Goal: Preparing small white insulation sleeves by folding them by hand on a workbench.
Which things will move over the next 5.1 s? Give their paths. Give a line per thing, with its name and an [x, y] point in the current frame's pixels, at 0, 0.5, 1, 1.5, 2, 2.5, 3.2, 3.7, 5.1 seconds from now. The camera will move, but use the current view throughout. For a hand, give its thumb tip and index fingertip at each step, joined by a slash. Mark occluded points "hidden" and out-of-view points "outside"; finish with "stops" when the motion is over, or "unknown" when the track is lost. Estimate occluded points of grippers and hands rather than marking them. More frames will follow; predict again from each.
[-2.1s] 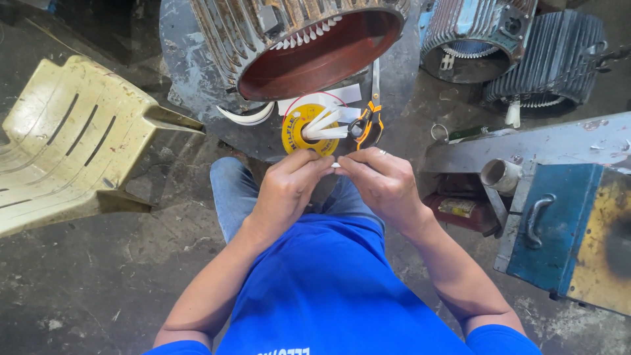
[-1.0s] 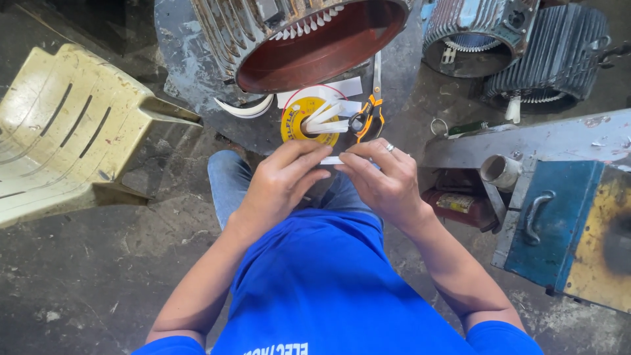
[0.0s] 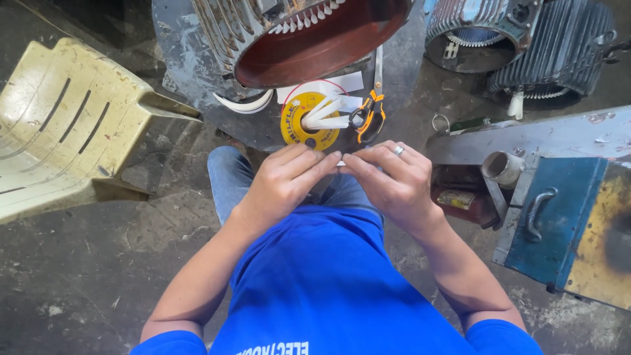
white insulation paper strip: [341, 163] [339, 159] [346, 162] [350, 161] [348, 164] [353, 166] [355, 159] [359, 159] hidden
left hand: [337, 166]/[339, 159] [325, 163]/[329, 152] [341, 165]/[343, 162] [344, 161]/[347, 154] [339, 163]/[339, 158] [347, 169]/[348, 161] [348, 162]/[350, 151] [350, 164]/[353, 150] [263, 112]/[255, 111]
right hand: [344, 160]/[341, 161] [353, 163]/[353, 157] [350, 159]/[348, 161] [355, 165]/[355, 158] [351, 165]/[351, 159] [356, 167]/[356, 163] [359, 163]/[361, 147] [365, 160]/[364, 150] [375, 149]/[382, 130]

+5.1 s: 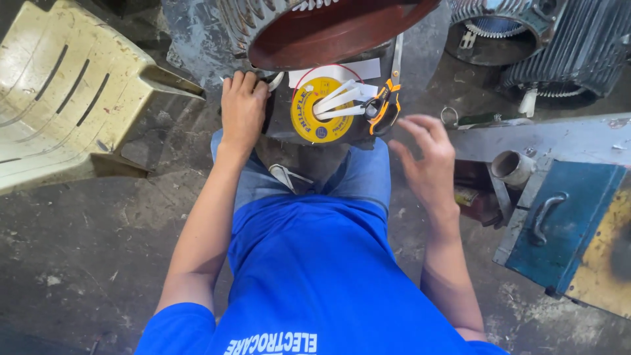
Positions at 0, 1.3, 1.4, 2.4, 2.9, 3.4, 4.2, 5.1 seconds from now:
white insulation paper strip: hidden [350, 155] [358, 156] [347, 164] [341, 165] [340, 165] [338, 168] [344, 172]
left hand: [272, 93]/[263, 91] [336, 158]/[332, 140] [341, 157]/[338, 149] [344, 161]/[349, 156] [339, 160]/[341, 162] [340, 156]/[339, 164] [333, 161]/[336, 171] [337, 169]/[342, 174]
right hand: [390, 140]/[399, 120] [364, 160]/[360, 150] [356, 171]/[362, 144] [349, 168]/[345, 163] [341, 167]/[340, 165] [340, 163]/[340, 168] [345, 172]/[341, 169] [352, 176]/[346, 170]

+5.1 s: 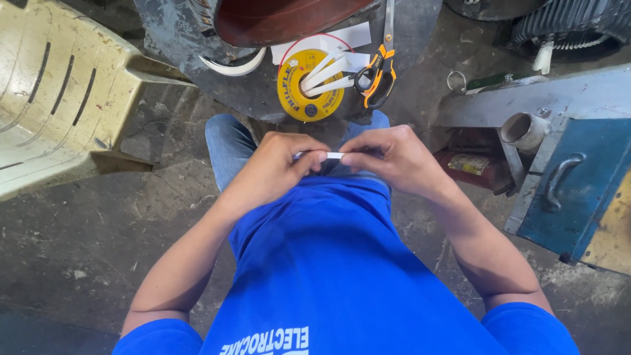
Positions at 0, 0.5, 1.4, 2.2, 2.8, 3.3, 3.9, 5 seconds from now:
left hand: [326, 152]/[332, 158] [337, 152]/[340, 161] [325, 160]/[330, 166] [331, 160]/[336, 169] [344, 156]/[349, 163] [331, 150]/[339, 160] [336, 148]/[342, 164] [334, 150]/[338, 138]
right hand: [343, 158]/[337, 152] [341, 152]/[341, 154] [340, 157]/[336, 151] [339, 149]/[342, 158] [350, 139]/[351, 143] [364, 130]/[336, 137] [336, 134]/[339, 144] [341, 149]/[336, 136]

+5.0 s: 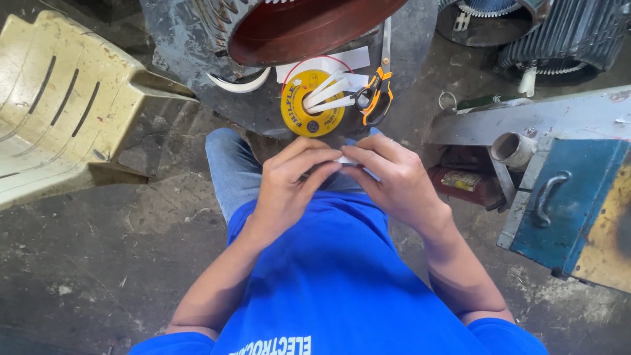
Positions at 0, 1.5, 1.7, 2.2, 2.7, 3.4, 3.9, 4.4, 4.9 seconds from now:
white insulation paper strip: [345, 160] [348, 163] [344, 166] [345, 169] [351, 167] [353, 169] stops
left hand: [339, 163]/[344, 152] [344, 170]/[349, 154] [342, 172]/[347, 152] [340, 171]/[346, 168] [346, 171]/[349, 156] [350, 173]/[355, 157] [348, 170]/[351, 167] [356, 173]/[356, 162] [351, 175]/[351, 168]
right hand: [345, 163]/[341, 150] [356, 164]/[354, 157] [352, 165]/[349, 160] [350, 164]/[346, 168] [358, 169]/[355, 163] [360, 171]/[359, 165] [357, 165]/[355, 167] [357, 176]/[358, 163] [359, 168]/[356, 167]

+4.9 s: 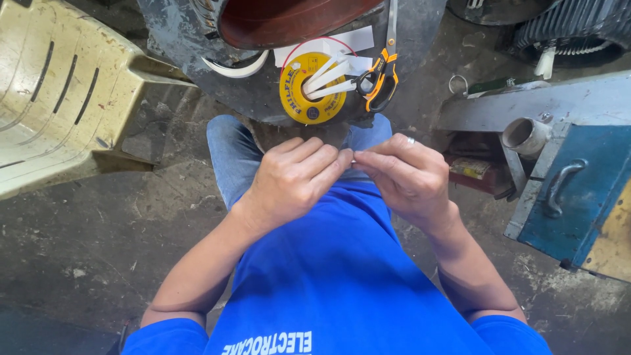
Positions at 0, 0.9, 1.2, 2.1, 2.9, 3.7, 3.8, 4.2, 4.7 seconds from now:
white insulation paper strip: [353, 161] [362, 160] [364, 155] [333, 87] [331, 93] hidden hidden hidden hidden
white insulation paper strip: hidden hidden hidden hidden hidden [333, 139] [336, 140] [337, 145] [333, 154]
left hand: [348, 165]/[348, 157] [355, 162]/[356, 158] [354, 158]/[356, 147] [241, 103]/[232, 89] [255, 68]/[247, 67] [322, 136]/[324, 136] [326, 140]/[329, 138] [329, 150]/[330, 140] [329, 146]/[334, 148]
right hand: [357, 157]/[354, 156] [366, 157]/[365, 157] [372, 159]/[372, 147] [357, 82]/[366, 86] [358, 136]/[363, 115] [330, 153]/[335, 131] [331, 150]/[336, 130] [338, 150]/[337, 141] [333, 160]/[331, 152]

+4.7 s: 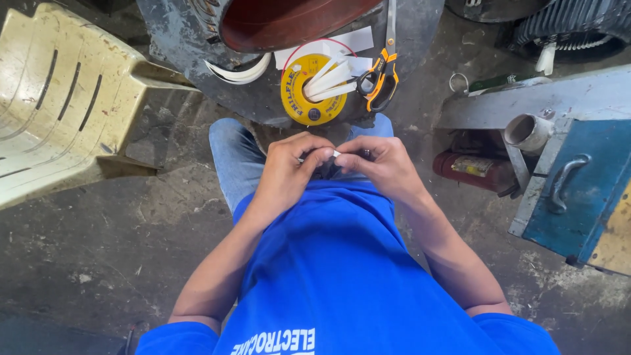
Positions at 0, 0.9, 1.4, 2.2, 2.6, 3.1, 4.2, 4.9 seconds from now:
white insulation paper strip: [336, 154] [333, 153] [338, 159] [339, 162] [342, 161] [345, 162] [345, 158] [352, 153]
left hand: [332, 146]/[337, 148] [326, 147]/[329, 150] [334, 154]/[337, 160] [327, 161]/[333, 167] [335, 158]/[342, 168] [337, 163]/[344, 171] [338, 163]/[347, 170] [351, 157]/[358, 162]
right hand: [336, 160]/[334, 152] [339, 160]/[336, 156] [340, 162]/[337, 160] [349, 165]/[341, 159] [344, 162]/[341, 160] [351, 163]/[346, 155] [343, 151]/[351, 156] [353, 146]/[357, 149]

